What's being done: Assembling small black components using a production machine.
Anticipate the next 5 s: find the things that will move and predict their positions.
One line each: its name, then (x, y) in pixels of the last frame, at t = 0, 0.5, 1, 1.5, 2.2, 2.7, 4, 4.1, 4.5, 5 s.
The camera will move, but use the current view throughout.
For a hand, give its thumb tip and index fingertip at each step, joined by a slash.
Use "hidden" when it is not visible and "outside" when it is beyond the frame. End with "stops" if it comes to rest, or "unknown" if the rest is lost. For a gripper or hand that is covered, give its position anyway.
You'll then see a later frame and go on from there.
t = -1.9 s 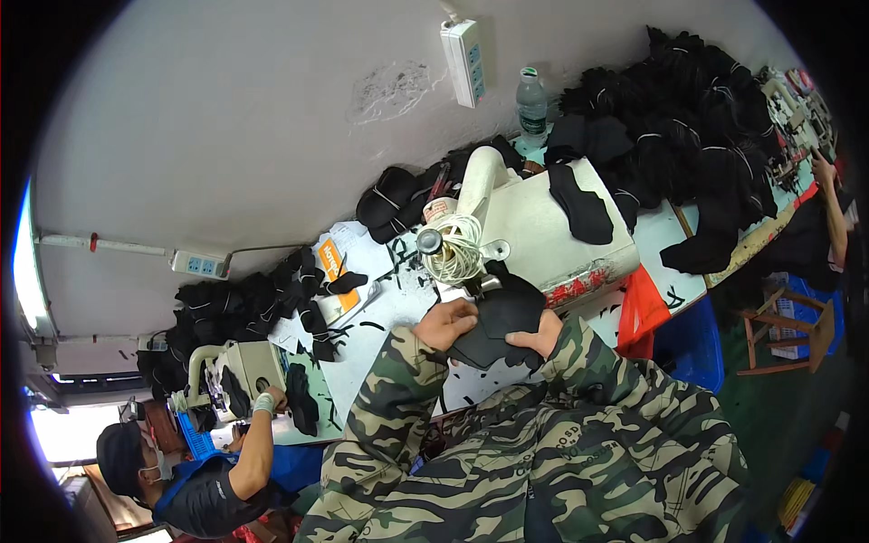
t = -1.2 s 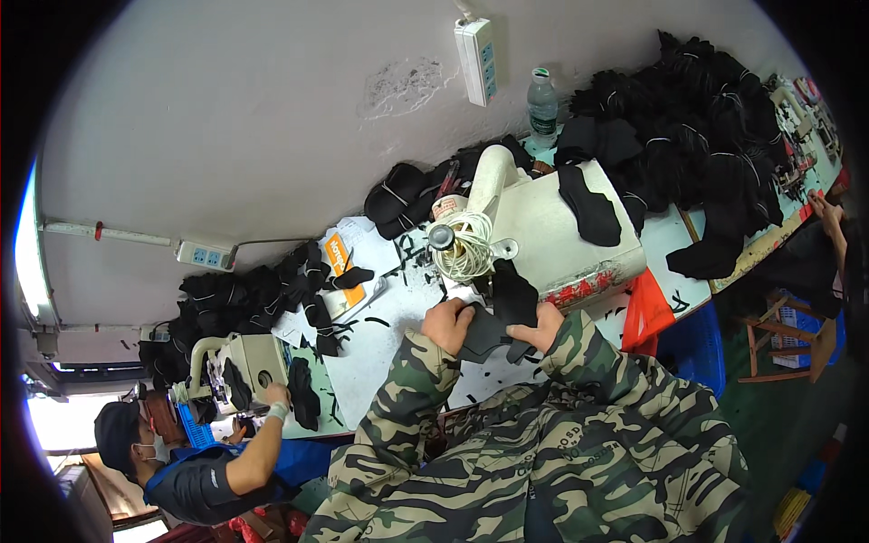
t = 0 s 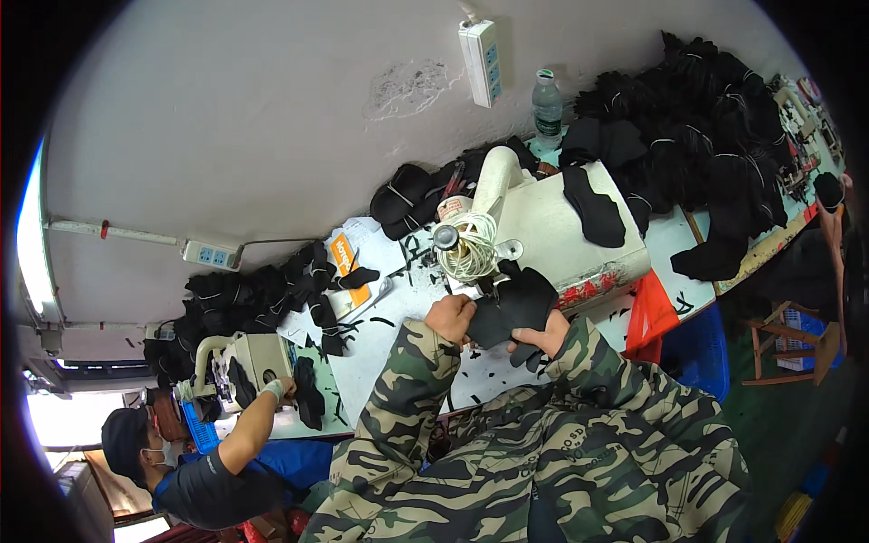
black fabric piece: (513, 310) (514, 311) (556, 332) (550, 265) hidden hidden hidden hidden hidden hidden
stack of black fabric pieces: (595, 210) (595, 210) (595, 210) (576, 210) (564, 356) (521, 404) (605, 375) (606, 374) (617, 367) (618, 410)
white elastic band: hidden hidden hidden hidden hidden hidden (439, 261) (428, 251) (411, 242) (576, 359)
left hand: (471, 304)/(472, 310) (479, 295)/(478, 308) (548, 324)/(564, 304) (557, 291)/(551, 264) (539, 352)/(560, 374) (411, 312)/(406, 301) (435, 271)/(422, 261) (422, 265)/(410, 260) (411, 245)/(411, 244) (572, 361)/(575, 352)
right hand: (518, 333)/(511, 322) (511, 344)/(501, 327) (564, 303)/(547, 290) (582, 219)/(588, 195) (590, 367)/(581, 348) (528, 431)/(533, 415) (606, 391)/(594, 365) (607, 391)/(595, 365) (621, 379)/(609, 358) (620, 427)/(600, 364)

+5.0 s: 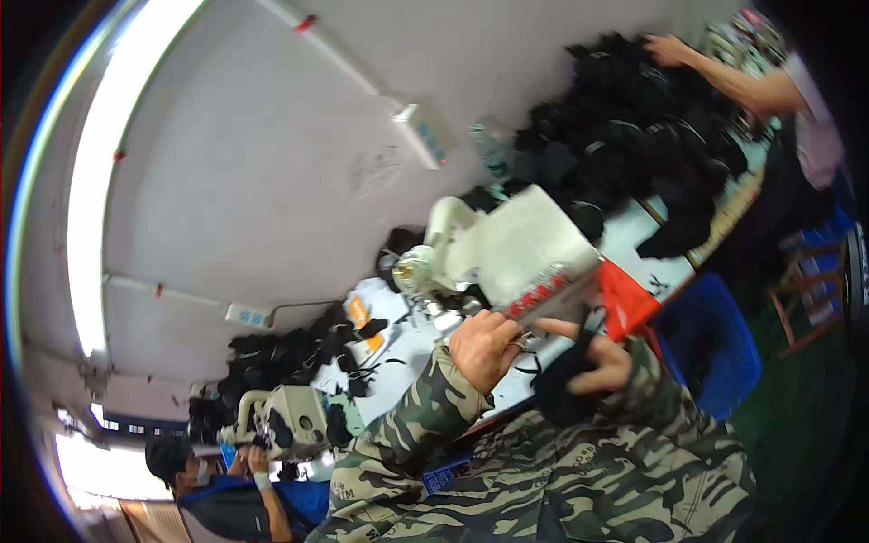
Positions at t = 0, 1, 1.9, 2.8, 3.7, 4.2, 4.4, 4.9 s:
stack of black fabric pieces: (566, 376) (631, 383) hidden hidden hidden hidden hidden hidden
white elastic band: (520, 339) (626, 385) hidden hidden hidden hidden hidden hidden
small stack of black fabric pieces: (369, 329) (369, 329) (369, 329) (420, 379) (421, 382) (442, 392) (453, 370) (458, 349)
left hand: (517, 342)/(518, 333) (610, 408)/(604, 402) (447, 384)/(446, 382) (413, 365)/(412, 364) (423, 371)/(427, 379) (446, 371)/(443, 349) (460, 357)/(462, 353) (466, 335)/(472, 342)
right hand: (574, 393)/(543, 340) (642, 382)/(638, 373) (642, 347)/(641, 352) (431, 381)/(436, 383) (437, 380)/(436, 371) (461, 380)/(463, 379) (479, 359)/(480, 355) (477, 325)/(482, 320)

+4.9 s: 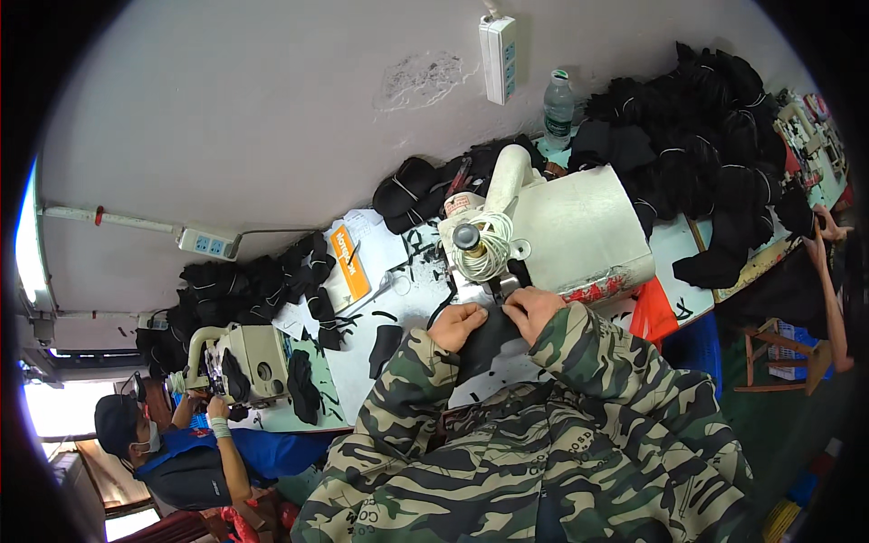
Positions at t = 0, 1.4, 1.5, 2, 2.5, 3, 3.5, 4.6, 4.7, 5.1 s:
small stack of black fabric pieces: (485, 339) (569, 226) (569, 226) (569, 226) (569, 226) (556, 262) (503, 331) (582, 252) (611, 222) (591, 228)
black fabric piece: (386, 348) (386, 348) (386, 348) (386, 348) (386, 348) (386, 348) (386, 348) (392, 336) (392, 335) (445, 347)
black fabric piece: hidden (485, 348) (486, 330) (484, 320) (528, 295) hidden hidden hidden hidden hidden
left hand: (484, 313)/(488, 321) (489, 323)/(488, 325) (485, 309)/(485, 311) (479, 303)/(479, 305) (485, 299)/(485, 294) (509, 334)/(500, 306) (483, 309)/(482, 315) (401, 298)/(391, 300) (397, 339)/(372, 331) (462, 362)/(449, 344)
right hand: (507, 310)/(511, 304) (513, 317)/(512, 312) (513, 309)/(517, 302) (517, 306)/(524, 293) (557, 280)/(550, 270) (572, 271)/(574, 260) (522, 327)/(519, 331) (585, 275)/(583, 258) (622, 256)/(629, 217) (505, 347)/(504, 324)

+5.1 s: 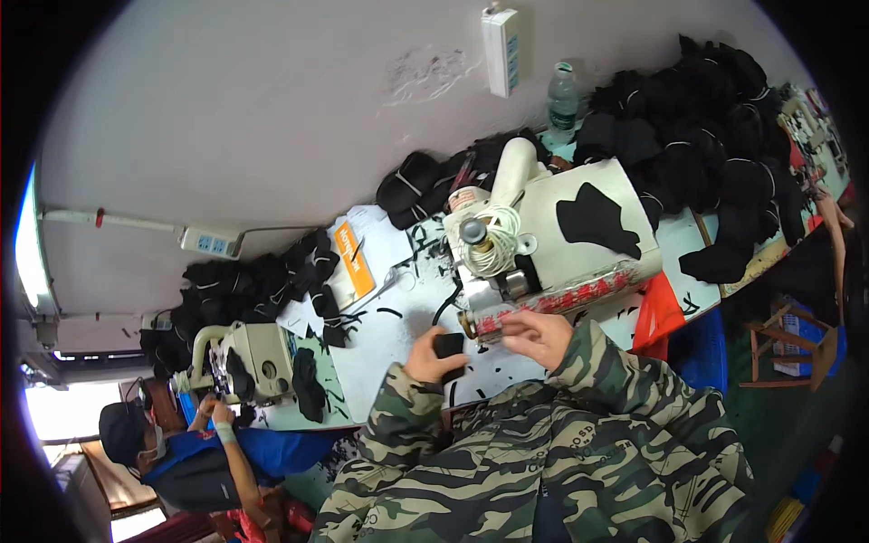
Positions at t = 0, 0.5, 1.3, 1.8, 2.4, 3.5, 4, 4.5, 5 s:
black fabric piece: (448, 346) (500, 352) (509, 334) (505, 325) (521, 321) (503, 313) hidden hidden hidden
black fabric piece: hidden hidden hidden hidden hidden hidden (504, 347) (487, 318) (489, 320)
left hand: (465, 361)/(452, 343) (485, 323)/(488, 313) (493, 295)/(487, 297) (476, 303)/(473, 307) (501, 324)/(496, 313) (490, 297)/(496, 273) (502, 326)/(502, 323) (479, 300)/(476, 303) (481, 300)/(480, 303)
right hand: (508, 345)/(507, 322) (510, 339)/(506, 340) (511, 327)/(505, 331) (512, 328)/(508, 336) (511, 337)/(506, 332) (533, 291)/(529, 273) (515, 342)/(516, 333) (520, 310)/(529, 305) (534, 299)/(536, 290)

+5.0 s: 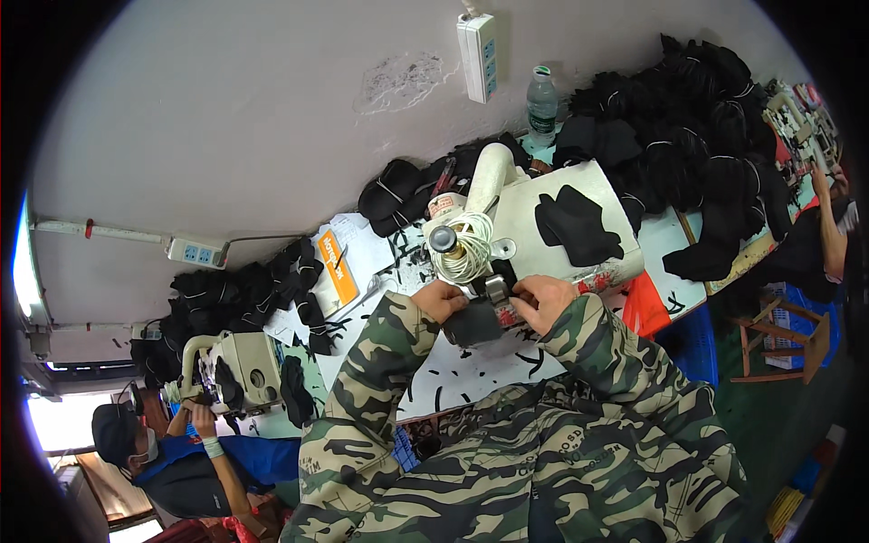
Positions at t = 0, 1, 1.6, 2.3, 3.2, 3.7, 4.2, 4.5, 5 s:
small stack of black fabric pieces: (577, 225) (577, 225) (572, 232) (590, 304) (520, 375) (542, 367) (565, 355) (565, 378) (552, 379)
black fabric piece: (474, 322) (528, 328) hidden hidden hidden hidden hidden hidden hidden
left hand: (466, 302)/(466, 305) (511, 330)/(522, 335) (466, 302)/(473, 301) (406, 303)/(404, 300) (503, 377)/(507, 388) (537, 367)/(543, 357) (535, 337)/(535, 346) (537, 350)/(532, 360) (511, 373)/(514, 376)
right hand: (519, 300)/(521, 292) (546, 327)/(540, 309) (569, 255)/(576, 232) (586, 306)/(579, 306) (551, 372)/(543, 365) (576, 377)/(558, 376) (581, 368)/(568, 358) (583, 405)/(563, 377) (554, 393)/(543, 386)

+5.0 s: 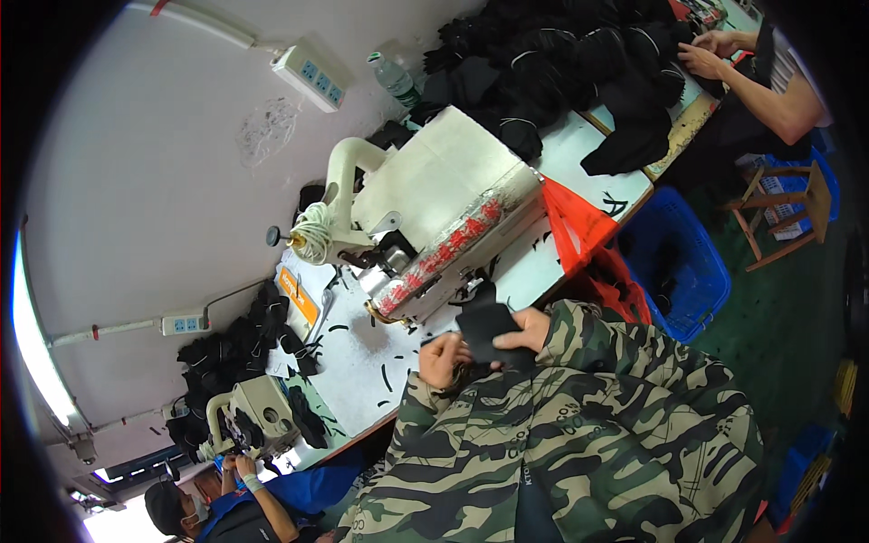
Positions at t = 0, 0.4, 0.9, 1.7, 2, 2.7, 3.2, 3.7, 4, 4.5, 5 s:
small stack of black fabric pieces: (489, 330) (477, 307) (461, 333) (462, 294) (471, 327) (567, 316) hidden hidden hidden hidden hidden
banded bundle of black fabric pieces: hidden hidden hidden hidden hidden hidden hidden (281, 313) (279, 291) (308, 332) (353, 337)
left hand: (456, 337)/(465, 340) (451, 350)/(426, 333) (442, 352)/(431, 347) (402, 321)/(399, 315) (468, 326)/(466, 312) (564, 330)/(550, 330) (488, 342)/(492, 339) (303, 324)/(291, 322) (294, 300)/(293, 295) (307, 329)/(317, 333) (384, 364)/(386, 371)
right hand: (497, 344)/(488, 341) (517, 290)/(508, 277) (489, 320)/(486, 305) (478, 292)/(464, 276) (484, 323)/(461, 304) (571, 317)/(563, 306) (603, 284)/(602, 282) (563, 299)/(567, 305) (325, 411)/(331, 401) (310, 364)/(296, 332) (342, 327)/(349, 335)

